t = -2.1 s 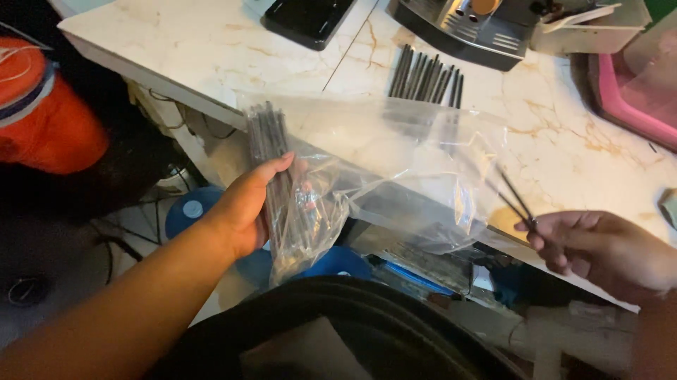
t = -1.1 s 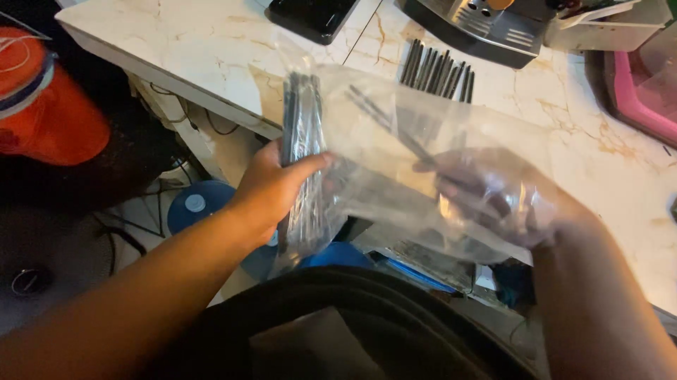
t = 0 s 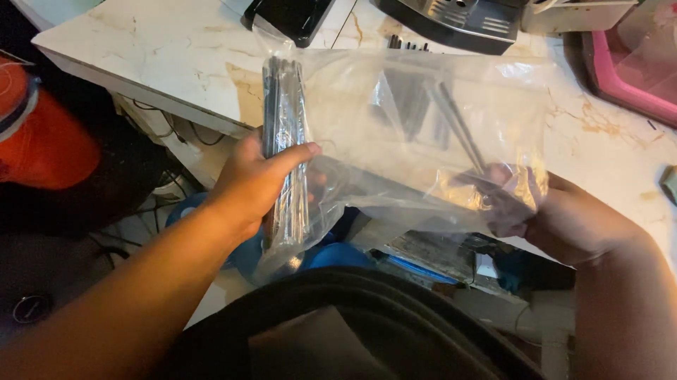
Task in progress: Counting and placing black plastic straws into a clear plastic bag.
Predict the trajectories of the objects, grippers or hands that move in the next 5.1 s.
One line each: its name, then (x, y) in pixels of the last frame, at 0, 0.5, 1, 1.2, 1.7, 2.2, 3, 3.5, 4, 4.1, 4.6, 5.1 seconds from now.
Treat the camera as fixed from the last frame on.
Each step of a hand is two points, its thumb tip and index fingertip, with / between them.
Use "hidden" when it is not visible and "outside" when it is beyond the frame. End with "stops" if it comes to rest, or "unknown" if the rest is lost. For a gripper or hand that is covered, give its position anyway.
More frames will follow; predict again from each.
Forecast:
clear plastic bag of black straws: (386, 148) (403, 171) (401, 178) (398, 185) (410, 178) (397, 177) (384, 173) (411, 187) (445, 200) (444, 200) (452, 209) (449, 217)
pair of black straws: (465, 142) (490, 167) (495, 166) (468, 183) (459, 179) (460, 188) (532, 260) (463, 220) (416, 183) (411, 193) (414, 183) (402, 185)
left hand: (314, 150)/(305, 139) (333, 159)/(331, 150) (320, 157)/(327, 158) (321, 160)/(327, 159) (326, 162)/(330, 156) (337, 165)/(340, 155) (317, 147)/(324, 143) (348, 162)/(352, 158) (376, 174)/(382, 170) (375, 172)/(380, 167) (398, 187)/(402, 182) (383, 183)/(392, 185)
right hand: (499, 176)/(479, 191) (485, 204)/(486, 201) (498, 219)/(516, 198) (502, 227)/(499, 218) (503, 232)/(488, 222) (491, 263)/(478, 228) (583, 294)/(570, 304) (508, 260)/(500, 281) (426, 210)/(408, 219) (412, 217)/(400, 219) (390, 221)/(387, 226) (405, 223)/(389, 224)

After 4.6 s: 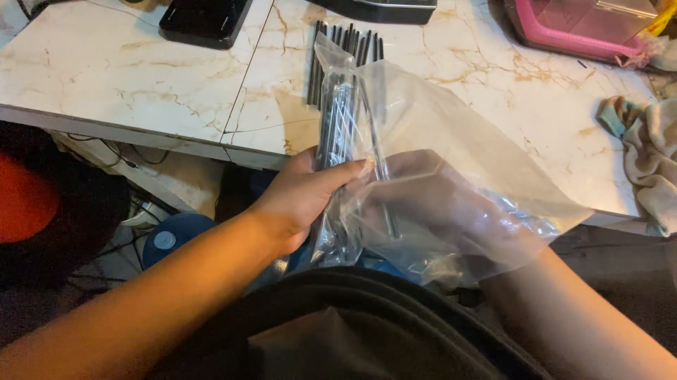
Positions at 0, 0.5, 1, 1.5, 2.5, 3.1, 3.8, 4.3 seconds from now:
clear plastic bag of black straws: (418, 174) (418, 183) (408, 175) (383, 158) (425, 179) (447, 168) (447, 147) (476, 169)
pair of black straws: (377, 156) (366, 161) (345, 154) (317, 149) hidden hidden hidden hidden
left hand: (360, 164)/(365, 158) (347, 163)/(358, 163) (349, 157)/(360, 160) (319, 145)/(331, 151) (335, 159)/(352, 166) (368, 142)/(382, 161) (376, 122)/(405, 143) (408, 163)/(431, 183)
right hand: (360, 199)/(360, 205) (376, 198)/(362, 202) (358, 192)/(350, 182) (353, 224)/(355, 217) (365, 189)/(350, 160) (399, 72)/(394, 80) (389, 78)/(368, 77) (347, 230)/(344, 217)

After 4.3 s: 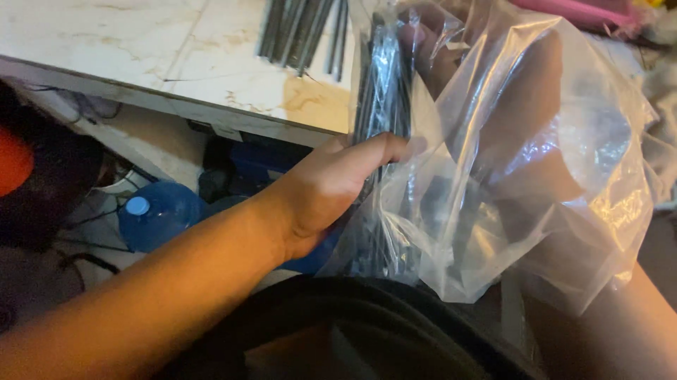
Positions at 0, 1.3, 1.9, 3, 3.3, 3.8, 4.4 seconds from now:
clear plastic bag of black straws: (481, 153) (647, 281) (579, 249) (205, 112) (221, 107) (246, 88) (321, 108)
pair of black straws: (337, 42) (337, 42) (337, 42) (337, 42) (385, 24) (400, 69) (555, 155)
left hand: (405, 146)/(431, 168) (564, 240)/(561, 258) (507, 218)/(509, 233) (112, 116)/(139, 126) (142, 119)/(170, 125) (157, 81)/(181, 97) (214, 80)/(233, 97)
right hand: (339, 213)/(335, 199) (431, 255)/(433, 246) (385, 252)/(393, 245) (410, 46)/(425, 51) (411, 59)/(432, 54) (442, 80)/(439, 89) (617, 226)/(606, 236)

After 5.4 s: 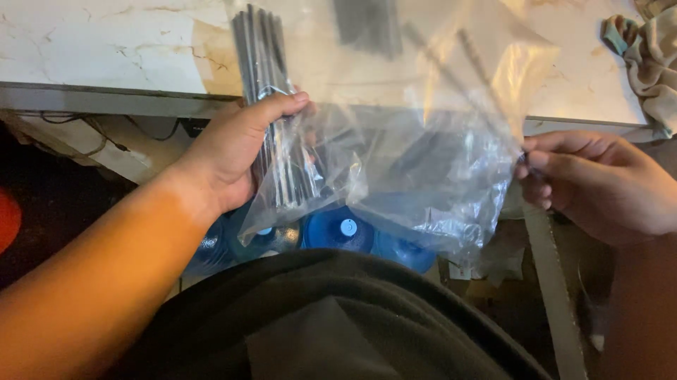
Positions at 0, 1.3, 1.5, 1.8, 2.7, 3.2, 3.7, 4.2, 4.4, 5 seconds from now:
clear plastic bag of black straws: (381, 121) (390, 142) (404, 165) (456, 193) (622, 305) outside outside outside outside outside
pair of black straws: (481, 100) (364, 130) (382, 121) (445, 130) (622, 265) (674, 344) outside outside outside hidden
left hand: (300, 99)/(309, 108) (344, 141)/(349, 142) (335, 160)/(344, 148) (399, 195)/(413, 164) (591, 260)/(576, 252) (664, 339)/(648, 335) outside outside outside/(674, 360) (619, 306)/(615, 301)
right hand: (545, 154)/(523, 159) (390, 185)/(378, 174) (419, 189)/(402, 183) (471, 170)/(440, 169) (580, 287)/(562, 282) (615, 359)/(625, 353) outside outside outside outside

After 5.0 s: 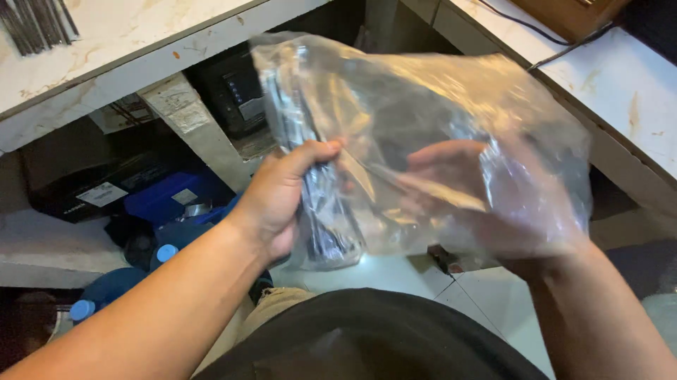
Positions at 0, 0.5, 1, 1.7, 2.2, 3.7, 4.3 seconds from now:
clear plastic bag of black straws: (418, 148) (385, 142) (399, 142) (313, 161) (192, 136) outside (111, 65)
pair of black straws: hidden hidden hidden hidden hidden (37, 16) (214, 16)
left hand: (330, 146)/(342, 144) (299, 159)/(304, 170) (272, 148)/(296, 150) (215, 166)/(235, 149) (93, 157)/(128, 150) outside outside
right hand: (508, 125)/(420, 166) (509, 124)/(487, 126) (514, 199)/(443, 175) (249, 136)/(219, 84) (89, 138)/(15, 50) outside/(34, 20) (248, 76)/(240, 73)

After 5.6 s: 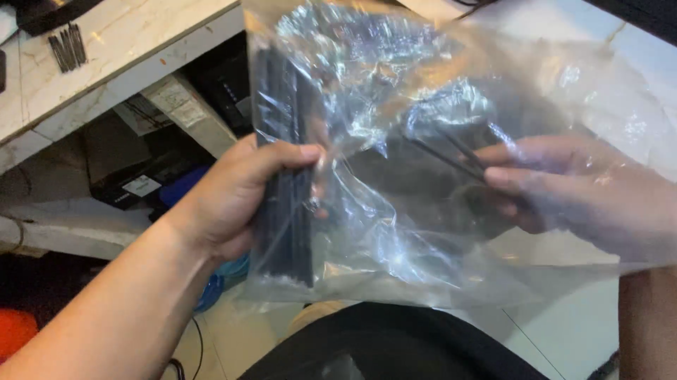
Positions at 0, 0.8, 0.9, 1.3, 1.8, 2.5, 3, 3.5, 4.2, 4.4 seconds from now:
clear plastic bag of black straws: (434, 164) (430, 173) (373, 157) (284, 108) (223, 83) (245, 79) outside outside (219, 35) (177, 65)
pair of black straws: (465, 160) (404, 218) (367, 200) (275, 154) (206, 111) hidden hidden hidden hidden hidden
pair of black straws: hidden hidden hidden hidden hidden (228, 101) outside outside (140, 56) (116, 74)
left hand: (307, 148)/(318, 152) (364, 182)/(367, 170) (323, 175)/(329, 165) (210, 131)/(232, 130) (137, 85)/(162, 84) (214, 93)/(230, 92) (315, 5)/(327, 12) outside (155, 63)/(175, 66) (129, 86)/(139, 84)
right hand: (493, 174)/(475, 167) (419, 217)/(404, 196) (473, 177)/(442, 167) (429, 242)/(426, 248) (326, 53)/(315, 54) (250, 106)/(249, 98) (333, 25)/(333, 15) outside outside/(216, 76) (174, 105)/(171, 103)

